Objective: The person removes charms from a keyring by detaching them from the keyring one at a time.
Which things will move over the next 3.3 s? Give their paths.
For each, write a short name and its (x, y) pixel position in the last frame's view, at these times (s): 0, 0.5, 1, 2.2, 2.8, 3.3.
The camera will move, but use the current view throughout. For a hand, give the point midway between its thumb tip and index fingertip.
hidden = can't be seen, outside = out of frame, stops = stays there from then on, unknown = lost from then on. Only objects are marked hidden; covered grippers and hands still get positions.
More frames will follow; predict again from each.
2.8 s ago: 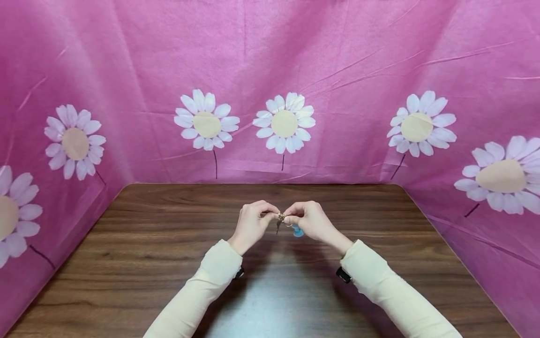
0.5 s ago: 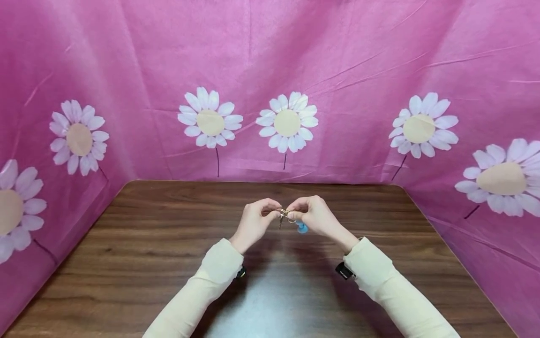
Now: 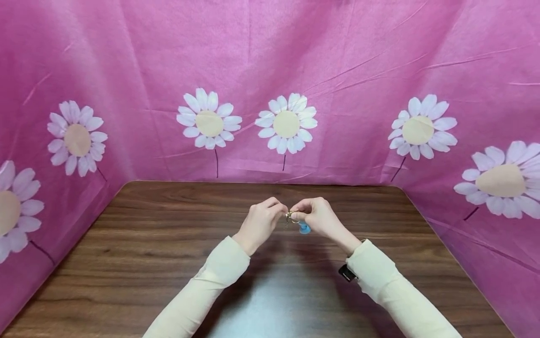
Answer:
metal keyring with key: (286, 216) (286, 218) (286, 218) (261, 210) (267, 219) (256, 220)
blue charm with clasp: (304, 227) (304, 229) (306, 231) (310, 217) (304, 220) (304, 223)
left hand: (292, 213) (292, 215) (290, 215) (265, 205) (272, 214) (259, 215)
right hand: (296, 218) (296, 220) (297, 220) (319, 208) (315, 215) (317, 221)

